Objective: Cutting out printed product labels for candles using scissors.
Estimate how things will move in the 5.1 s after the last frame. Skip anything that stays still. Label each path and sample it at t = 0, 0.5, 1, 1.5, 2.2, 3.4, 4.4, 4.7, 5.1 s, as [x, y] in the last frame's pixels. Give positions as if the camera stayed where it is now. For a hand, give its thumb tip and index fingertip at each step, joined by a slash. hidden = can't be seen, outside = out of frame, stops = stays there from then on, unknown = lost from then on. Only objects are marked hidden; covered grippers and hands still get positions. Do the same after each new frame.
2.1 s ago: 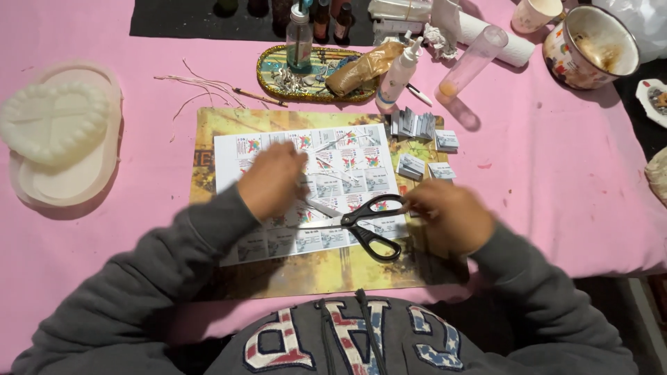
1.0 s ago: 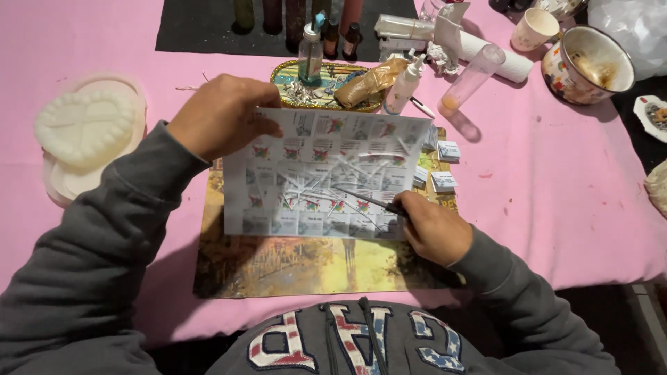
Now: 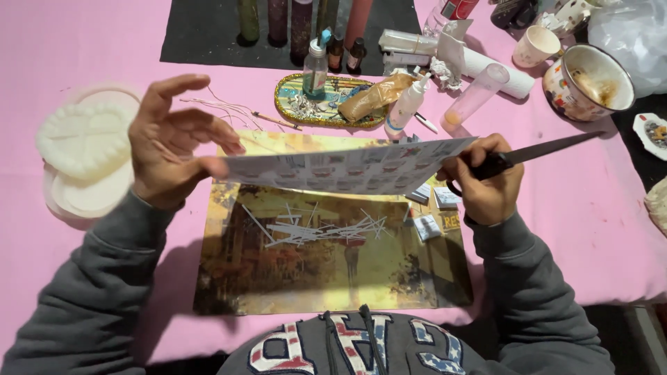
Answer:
printed label sheet: [344, 170] [360, 157] [363, 124] [355, 116] [392, 146] [288, 88] [272, 77] [272, 81] [289, 91]
black-handled scissors: [508, 159] [558, 138] [523, 120] [495, 127] [585, 119] [449, 124] [402, 179] [402, 180] [438, 155]
left hand: [238, 164]/[217, 88] [280, 180]/[285, 161] [262, 141]/[270, 132] [266, 130]/[271, 121] [268, 197]/[280, 176] [206, 132]/[201, 119] [192, 125]/[186, 104] [194, 126]/[186, 104] [197, 129]/[192, 120]
right hand: [453, 160]/[472, 160] [491, 129]/[517, 142] [504, 114]/[499, 121] [457, 137]/[464, 135] [524, 129]/[536, 129] [441, 158]/[432, 128] [391, 211]/[379, 188] [391, 210]/[380, 190] [432, 184]/[403, 166]

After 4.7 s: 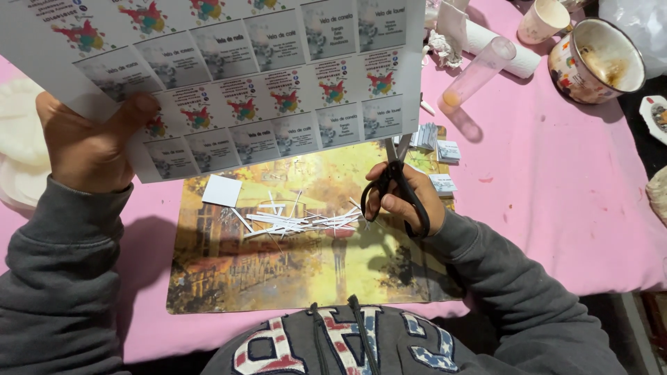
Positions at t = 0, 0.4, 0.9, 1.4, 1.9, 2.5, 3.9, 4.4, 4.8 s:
printed label sheet: [245, 50] [267, 64] [330, 108] [311, 72] [246, 34] [299, 20] [306, 30] [308, 31] [311, 33]
black-handled scissors: [396, 167] [436, 140] [520, 89] [486, 124] [365, 234] [336, 188] stops
left hand: [153, 104]/[140, 76] [158, 108]/[151, 96] [221, 119]/[226, 99] [274, 110]/[266, 83] [144, 7]/outside [199, 0]/outside [164, 27]/[206, 48] stops
right hand: [383, 200]/[372, 178] [429, 172]/[398, 151] [455, 130]/[470, 98] [429, 136]/[439, 129] [373, 276]/[357, 245] [338, 233]/[321, 203] [340, 227]/[326, 205] stops

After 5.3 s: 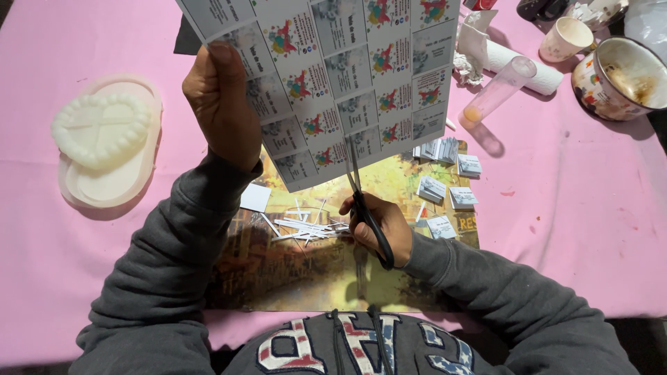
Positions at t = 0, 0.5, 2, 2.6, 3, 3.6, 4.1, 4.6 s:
printed label sheet: [339, 54] [365, 51] stops
left hand: [219, 52]/[250, 80] [307, 84]/[289, 56] [303, 82]/[286, 54] stops
right hand: [358, 231]/[345, 211] [366, 227]/[349, 205] [360, 230]/[347, 206] [358, 230]/[347, 205] [360, 239]/[352, 221] [361, 240]/[348, 212] [362, 240]/[349, 216] [360, 241]/[353, 226]

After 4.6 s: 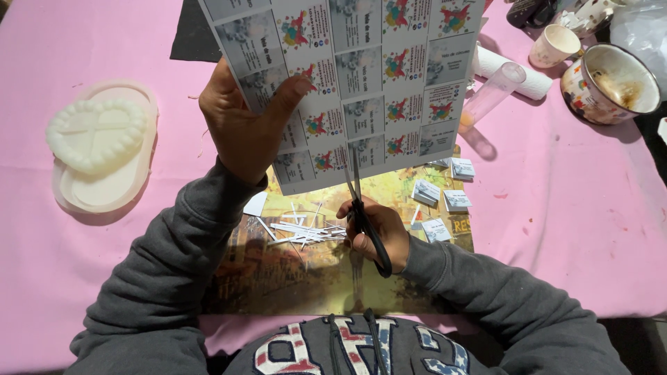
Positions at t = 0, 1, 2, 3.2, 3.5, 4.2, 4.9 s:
black-handled scissors: [357, 204] [337, 225] stops
right hand: [357, 244]/[350, 230] [337, 266]/[330, 239] stops

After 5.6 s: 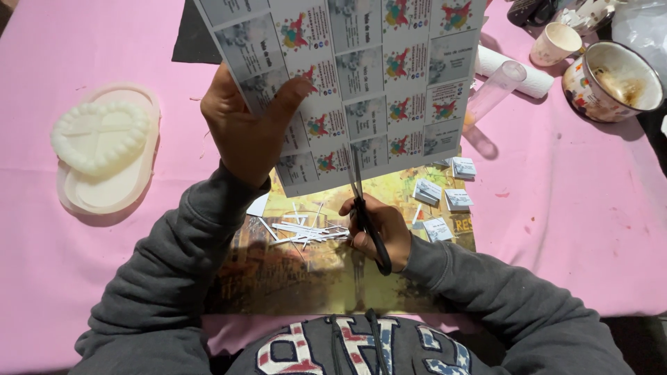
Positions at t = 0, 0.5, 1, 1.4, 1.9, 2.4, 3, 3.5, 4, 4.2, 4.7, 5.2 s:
printed label sheet: [356, 55] [363, 60] [365, 60] [361, 57] [358, 53] [358, 53] [366, 56] [376, 59] [378, 61] [380, 63] [386, 63] [386, 65]
black-handled scissors: [360, 201] [360, 202] [360, 201] [361, 199] [362, 198] [363, 200] [366, 198] [369, 199] [372, 203] stops
left hand: [298, 87]/[282, 64] [303, 92]/[287, 72] [305, 93]/[289, 72] [302, 92]/[286, 71] [297, 88]/[278, 65] [295, 88]/[276, 62] [305, 100]/[291, 80] [315, 105]/[299, 84] [319, 111]/[306, 89] [320, 113]/[308, 95] [324, 114]/[313, 94] [325, 112]/[316, 95]
right hand: [355, 243]/[345, 215] [355, 238]/[349, 224] [356, 238]/[345, 214] [355, 231]/[348, 216] [357, 229]/[354, 213] [352, 230]/[353, 218] [352, 227]/[354, 216] [353, 219]/[358, 221] [354, 220]/[359, 224] [355, 220]/[359, 223] [356, 216]/[359, 219] [358, 216]/[352, 208]

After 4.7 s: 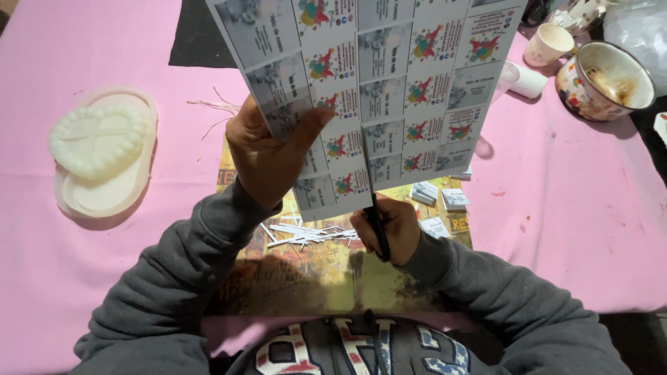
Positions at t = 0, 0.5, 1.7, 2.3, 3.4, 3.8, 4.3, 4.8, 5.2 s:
printed label sheet: [381, 67] [382, 68] [386, 70] [383, 68] [393, 74] [403, 82] [410, 87] [420, 94] [428, 101]
black-handled scissors: [372, 204] [374, 203] [377, 199] [375, 197] [383, 196] [384, 194] [386, 194] [392, 193] [395, 192]
left hand: [321, 117]/[309, 98] [321, 116]/[312, 99] [327, 121]/[320, 100] [325, 119]/[317, 98] [334, 128]/[327, 109] [341, 135]/[336, 115] [348, 142]/[342, 121] [357, 153]/[353, 132] [362, 161]/[359, 132]
right hand: [354, 218]/[357, 221] [357, 219]/[350, 210] [358, 223]/[348, 218] [359, 221]/[351, 216] [370, 215]/[350, 207] [362, 222]/[353, 208] [370, 219]/[356, 200] [371, 210]/[357, 197] [397, 206]/[363, 197]

